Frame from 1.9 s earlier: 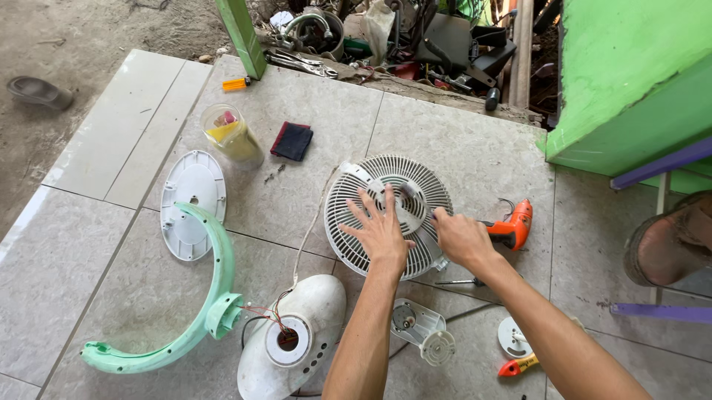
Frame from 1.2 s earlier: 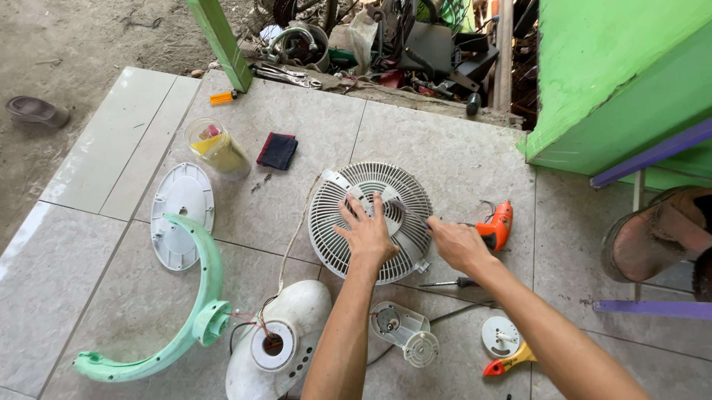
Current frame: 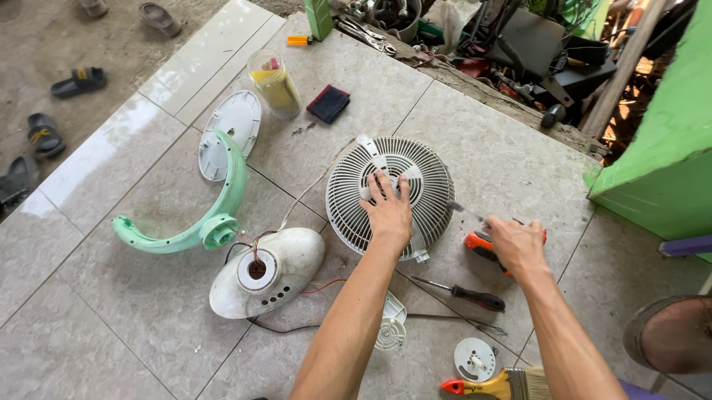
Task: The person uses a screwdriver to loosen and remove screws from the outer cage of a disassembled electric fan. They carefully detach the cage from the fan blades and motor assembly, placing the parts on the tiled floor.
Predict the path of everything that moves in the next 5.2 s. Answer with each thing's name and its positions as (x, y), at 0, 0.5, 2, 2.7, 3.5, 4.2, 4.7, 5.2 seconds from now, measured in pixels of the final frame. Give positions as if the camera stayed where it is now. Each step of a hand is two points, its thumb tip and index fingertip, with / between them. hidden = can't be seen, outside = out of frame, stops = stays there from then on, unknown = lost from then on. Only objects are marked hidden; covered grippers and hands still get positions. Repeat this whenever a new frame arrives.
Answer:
dark-handled screwdriver: (461, 293) (461, 293) (461, 293) (461, 293) (458, 281) (419, 255) (407, 229) (388, 222)
purple toothbrush: (474, 217) (470, 207) (470, 237) (479, 260) stops
left hand: (400, 221)/(400, 174) (411, 233)/(402, 173) (406, 237)/(422, 222) (425, 253)/(427, 250) (424, 261)/(427, 253) (410, 304)/(407, 270) (388, 260)/(394, 242) (359, 243)/(362, 260)
right hand: (486, 226)/(493, 231) (473, 220)/(481, 225) (470, 253)/(480, 251) (435, 258)/(435, 246) (457, 295)/(462, 283) (411, 274)/(408, 267) (394, 241)/(389, 239) (371, 227)/(365, 229)

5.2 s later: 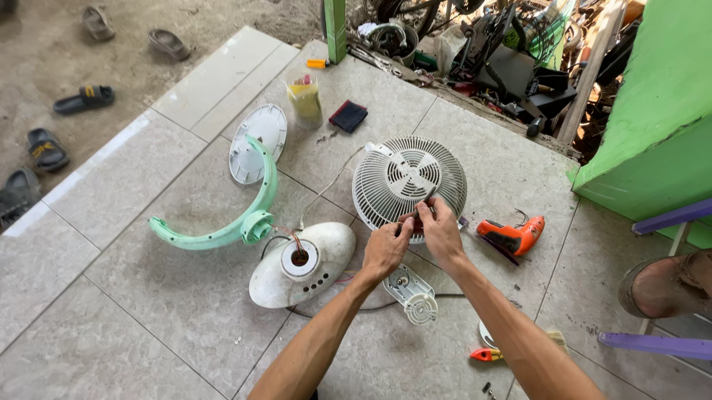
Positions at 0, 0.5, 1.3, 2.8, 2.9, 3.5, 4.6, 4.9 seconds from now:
dark-handled screwdriver: (416, 212) (393, 205) (341, 221) (360, 228) (368, 229) (427, 216) (469, 237) (463, 241)
left hand: (410, 218)/(407, 238) (405, 232)/(391, 233) (353, 233)/(352, 221) (363, 242)/(359, 234) (370, 244)/(364, 238) (431, 239)/(420, 237) (421, 236)/(435, 216) (420, 242)/(438, 210)
right hand: (422, 203)/(415, 207) (409, 187)/(404, 192) (367, 228)/(372, 227) (374, 237)/(376, 235) (383, 235)/(383, 230) (427, 216)/(416, 221) (465, 223)/(459, 224) (454, 227)/(447, 229)

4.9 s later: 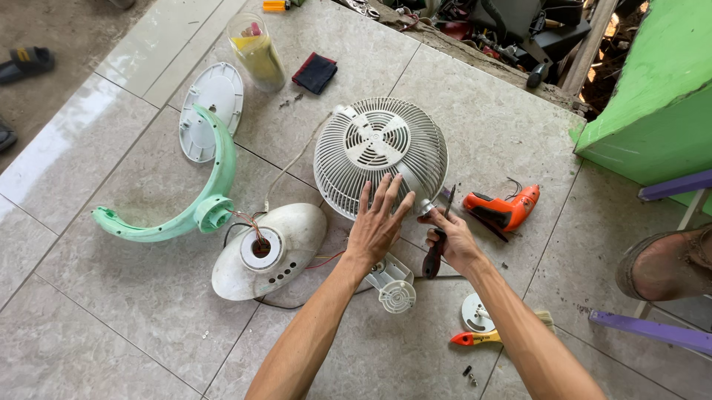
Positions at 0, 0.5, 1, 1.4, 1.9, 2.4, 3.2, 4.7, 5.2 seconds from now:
round white fan cage: (380, 159) (373, 157) (368, 136) (368, 142) (357, 142) (358, 137) (315, 128) (288, 155) (311, 142)
dark-handled screwdriver: (439, 233) (423, 230) (436, 229) (410, 212) (392, 209) (395, 206) (369, 186) (372, 170) (400, 172)
left hand: (396, 227)/(414, 193) (370, 225)/(384, 179) (376, 202)/(369, 142) (392, 203)/(367, 144) (385, 181)/(370, 129) (377, 178)/(370, 130) (326, 173)/(306, 144) (308, 201)/(289, 161) (333, 199)/(332, 174)
right hand: (434, 209)/(428, 210) (417, 187)/(410, 195) (421, 204)/(419, 205) (397, 187)/(394, 188) (373, 189)/(376, 197) (376, 183)/(378, 188) (337, 180)/(347, 178) (341, 190)/(333, 162) (372, 181)/(367, 159)

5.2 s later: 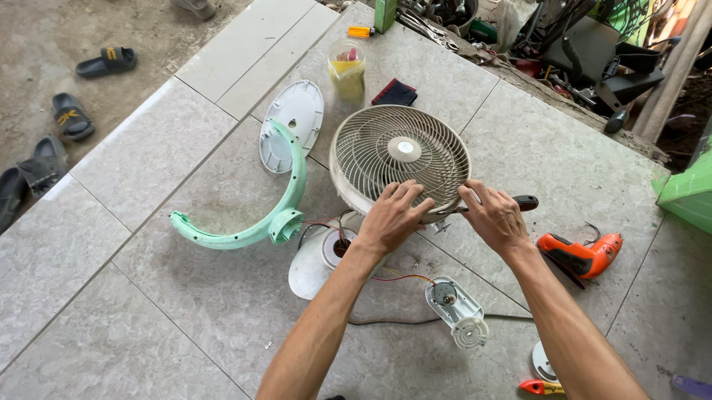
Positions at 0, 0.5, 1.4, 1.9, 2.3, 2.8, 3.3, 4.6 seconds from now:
dark-handled screwdriver: (495, 206) (503, 228) (489, 264) (473, 240) (469, 235) (479, 247) stops
left hand: (423, 224)/(429, 199) (453, 225)/(445, 191) (427, 235)/(430, 193) (422, 234)/(425, 179) (435, 214)/(423, 171) (431, 192)/(409, 145) stops
right hand: (461, 211)/(462, 189) (494, 229)/(498, 227) (464, 243)/(456, 236) (461, 234)/(452, 232) (456, 229)/(453, 230) stops

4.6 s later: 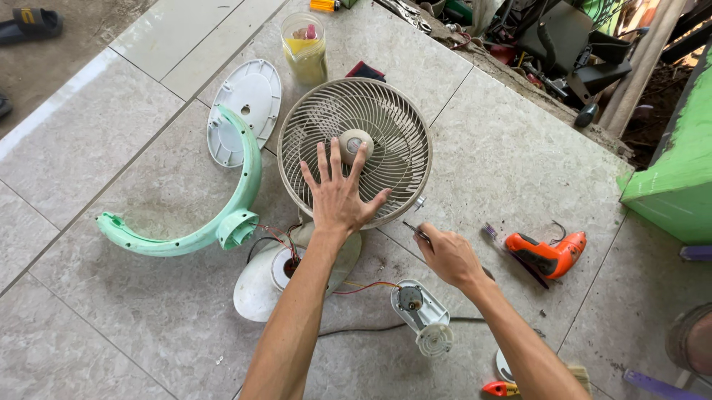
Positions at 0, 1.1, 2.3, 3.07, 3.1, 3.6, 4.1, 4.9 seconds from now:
round white fan cage: (355, 152) (348, 151) (360, 135) (375, 146) (376, 146) (384, 147) (388, 147) (394, 165)
dark-handled screwdriver: (445, 249) (378, 246) (410, 200) (448, 225) (450, 225) (458, 226) (427, 253) (432, 261)
left hand: (389, 193)/(364, 143) (299, 181)/(289, 181) (343, 182)/(323, 180) (378, 218)/(373, 166) (378, 221)/(374, 167) (397, 217)/(402, 171) (401, 212)/(403, 169) (424, 230)/(413, 164)
right hand: (416, 237)/(422, 236) (344, 234)/(350, 212) (373, 193)/(390, 162) (411, 209)/(427, 183) (412, 210)/(428, 185) (418, 212)/(437, 184) (429, 212)/(418, 208) (438, 219)/(428, 227)

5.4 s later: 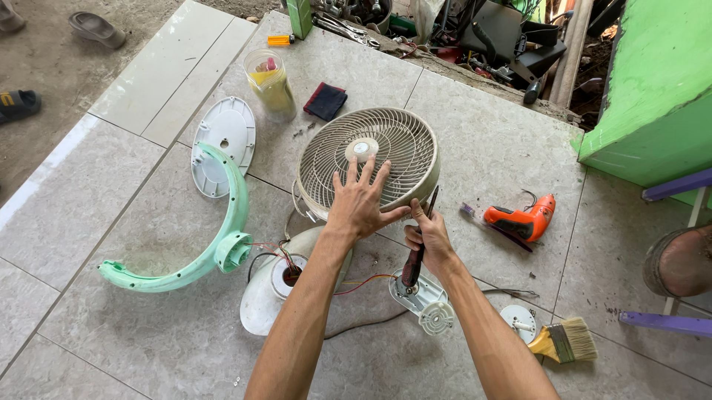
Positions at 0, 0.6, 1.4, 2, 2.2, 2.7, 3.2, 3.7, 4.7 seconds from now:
dark-handled screwdriver: (419, 240) (424, 231) (463, 246) (461, 223) (482, 224) (472, 214) (448, 223) (435, 228) (455, 234)
left hand: (410, 214)/(387, 160) (410, 209)/(403, 168) (412, 213)/(410, 179) (411, 214)/(410, 180) (410, 214)/(410, 179) (408, 211)/(410, 180) (407, 213)/(400, 172) (399, 209)/(389, 165) (384, 236)/(390, 222)
right hand: (417, 202)/(410, 215) (420, 193)/(413, 212) (445, 218)/(444, 221) (435, 220)/(444, 220) (436, 217)/(437, 216) (431, 211)/(436, 213) (418, 208)/(428, 214) (411, 212)/(419, 216) (413, 224)/(420, 227)

